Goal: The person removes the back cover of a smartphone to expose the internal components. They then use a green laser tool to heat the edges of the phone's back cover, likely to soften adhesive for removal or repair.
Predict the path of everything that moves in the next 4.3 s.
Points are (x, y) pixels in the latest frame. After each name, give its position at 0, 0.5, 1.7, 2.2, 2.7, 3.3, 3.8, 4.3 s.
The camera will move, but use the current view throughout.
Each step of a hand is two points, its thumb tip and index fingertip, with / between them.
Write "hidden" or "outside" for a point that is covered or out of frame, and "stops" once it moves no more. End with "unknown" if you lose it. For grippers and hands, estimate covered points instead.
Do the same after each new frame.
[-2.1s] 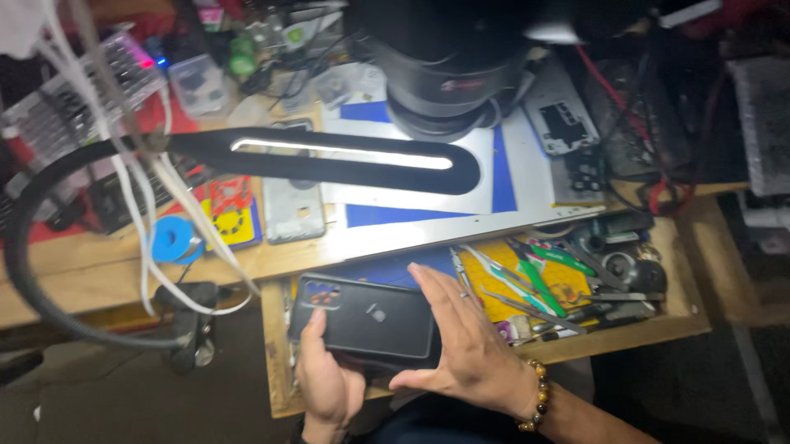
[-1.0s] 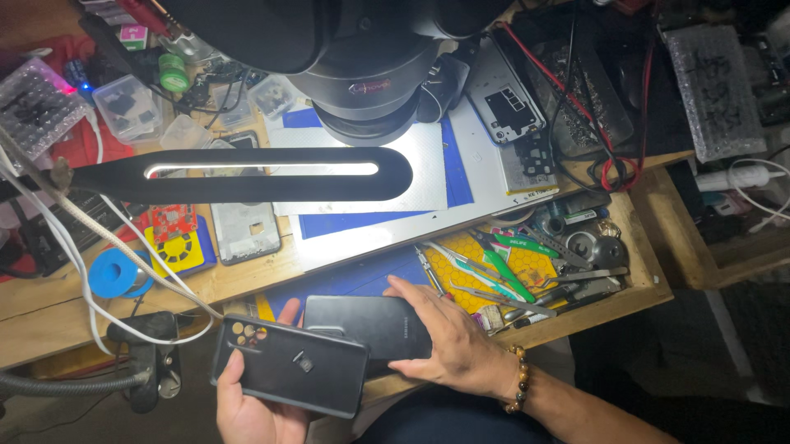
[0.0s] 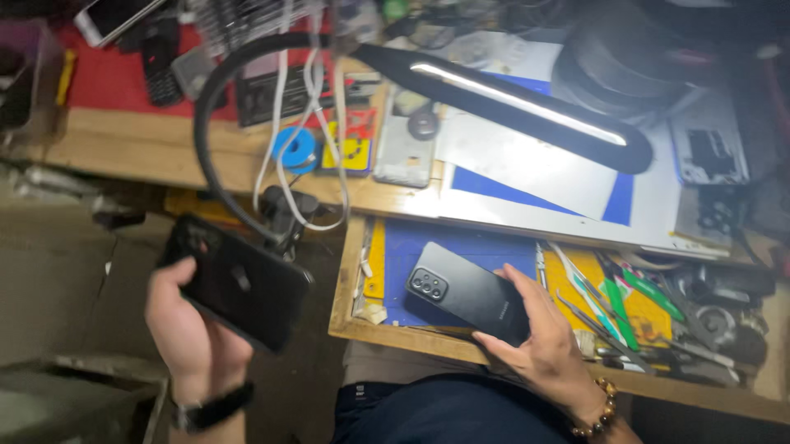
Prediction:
black phone case: (235, 281) (111, 134) (136, 98) stops
dark phone back cover: (469, 294) (473, 288) (473, 289) (466, 298) (479, 297) (482, 299) (479, 257) (447, 244)
left hand: (183, 263)/(203, 243) (99, 107)/(33, 88) (241, 223)/(223, 218) (435, 328)/(455, 265) (442, 323)/(454, 271) (445, 329)/(458, 276) (420, 261)/(432, 241) (400, 245)/(404, 215)
right hand: (476, 335)/(506, 265) (483, 331)/(513, 256) (482, 333)/(512, 262) (482, 337)/(497, 265) (504, 341)/(517, 268) (519, 342)/(527, 272) (523, 309)/(548, 254) (503, 341)/(512, 283)

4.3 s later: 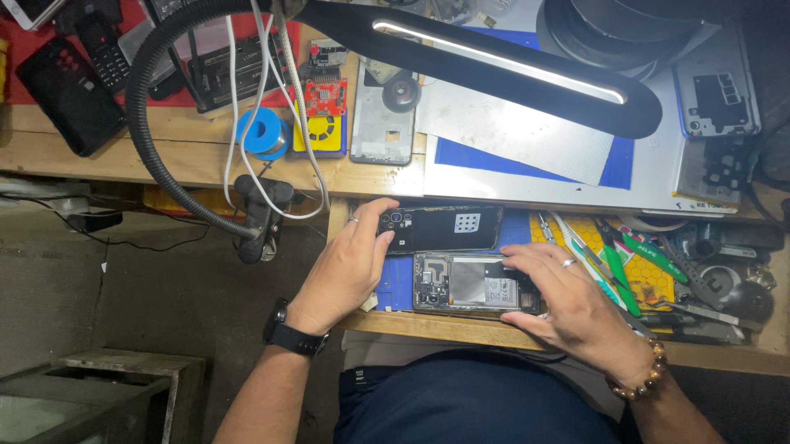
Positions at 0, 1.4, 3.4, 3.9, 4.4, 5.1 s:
smartphone body: (476, 284) (468, 286) (460, 268) stops
dark phone back cover: (439, 228) (409, 239) (414, 261) (419, 258) (427, 267) (436, 290)
left hand: (390, 233)/(391, 202) (348, 247)/(343, 211) (374, 252)/(360, 213) (380, 251)/(368, 212) (382, 258)/(389, 241) (402, 267)/(405, 261)

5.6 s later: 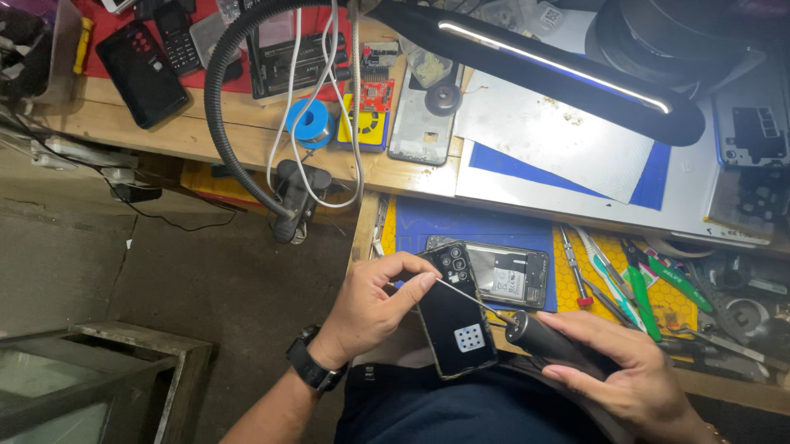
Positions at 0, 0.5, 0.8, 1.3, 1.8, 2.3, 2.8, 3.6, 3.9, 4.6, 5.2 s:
dark phone back cover: (452, 310) (427, 333) (429, 339) (441, 344) (411, 316) (363, 341) (285, 368) (429, 384) (434, 329) (438, 268) (442, 270)
black handheld tool with thin rod and green light: (562, 348) (582, 349) (595, 357) (610, 382) (656, 417) (611, 369) (580, 365) (565, 369) (561, 367) (559, 384) (572, 404)
left hand: (429, 278)/(438, 277) (421, 301)/(421, 299) (420, 308)/(422, 306) (433, 314)/(435, 311) (375, 267)/(377, 264) (343, 276)/(351, 281) (297, 307)/(283, 327) (438, 376)/(446, 332) (403, 280)/(461, 273) (394, 228)/(469, 228) (397, 228)/(470, 229)
right hand: (552, 373)/(548, 319) (584, 381)/(569, 327) (599, 392)/(590, 340) (625, 398)/(609, 366) (660, 432)/(676, 384) (625, 365)/(601, 334) (600, 350)/(556, 330) (577, 359)/(540, 327) (574, 364)/(536, 327) (567, 392)/(541, 345) (562, 386)/(544, 365)

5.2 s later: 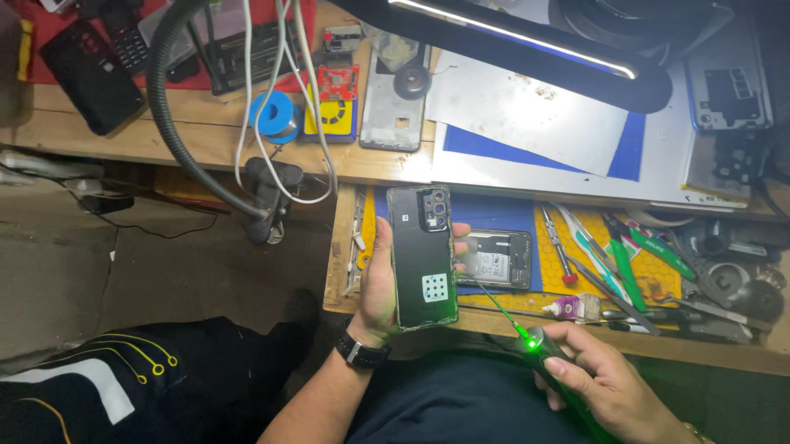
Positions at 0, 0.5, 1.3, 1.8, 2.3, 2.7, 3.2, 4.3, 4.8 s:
black handheld tool with thin rod and green light: (562, 380) (564, 384) (563, 379) (563, 376) (560, 368) (557, 365) (556, 362) stops
right hand: (551, 363)/(533, 343) (550, 377)/(526, 343) (544, 371)/(526, 338) (544, 368)/(527, 335) (545, 363)/(528, 326) (542, 358)/(525, 323) stops

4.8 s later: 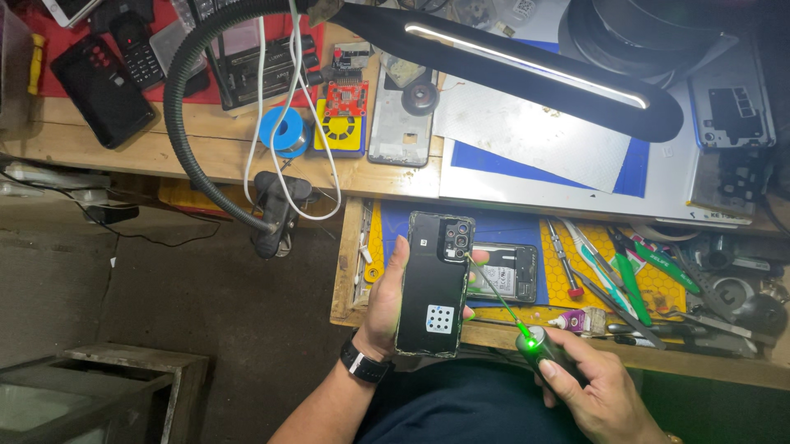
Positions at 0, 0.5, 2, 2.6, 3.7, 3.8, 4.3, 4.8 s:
dark phone back cover: (434, 284) (445, 295) (472, 323) (467, 324) (469, 322) (469, 324) (461, 322) (455, 323)
black handheld tool with thin rod and green light: (559, 372) (558, 363) (535, 373) (537, 377) (532, 372) (532, 373) (535, 369) (540, 376)
left hand: (396, 235)/(462, 232) (415, 242)/(456, 217) (430, 269)/(476, 236) (415, 250)/(482, 234) (417, 248)/(485, 232) (416, 245)/(490, 233) (389, 236)/(494, 236) (401, 231)/(504, 246)
right hand: (545, 368)/(531, 333) (550, 350)/(532, 324) (527, 356)/(504, 338) (520, 361)/(498, 337) (516, 366)/(500, 329) (515, 366)/(499, 331) (514, 364)/(501, 329) (518, 371)/(508, 335)

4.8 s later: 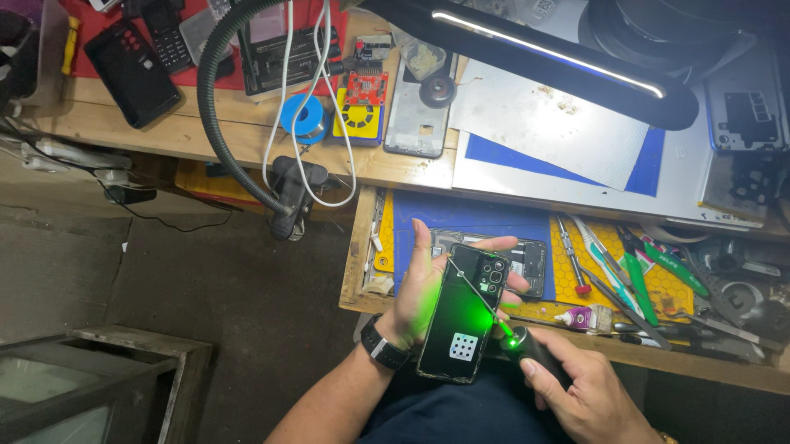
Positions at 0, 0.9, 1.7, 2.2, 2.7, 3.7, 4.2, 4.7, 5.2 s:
dark phone back cover: (462, 313) (462, 315) (460, 313) (452, 309) (452, 311) (453, 303) (452, 295) (447, 260) (424, 232)
black handheld tool with thin rod and green light: (543, 371) (548, 375) (551, 379) (548, 374) (545, 376) (548, 388) (554, 391) (572, 388) (566, 387)
left hand: (413, 220)/(514, 240) (416, 216)/(519, 244) (455, 228)/(515, 243) (448, 224)/(507, 230) (448, 223)/(506, 233) (444, 217)/(497, 224) (417, 206)/(481, 210) (393, 200)/(454, 183) (355, 200)/(429, 168)
right hand: (522, 364)/(513, 330) (525, 374)/(514, 338) (527, 378)/(516, 344) (523, 375)/(511, 343) (524, 378)/(515, 344) (527, 395)/(514, 365) (535, 400)/(518, 365) (551, 394)/(534, 355) (545, 393)/(530, 353)

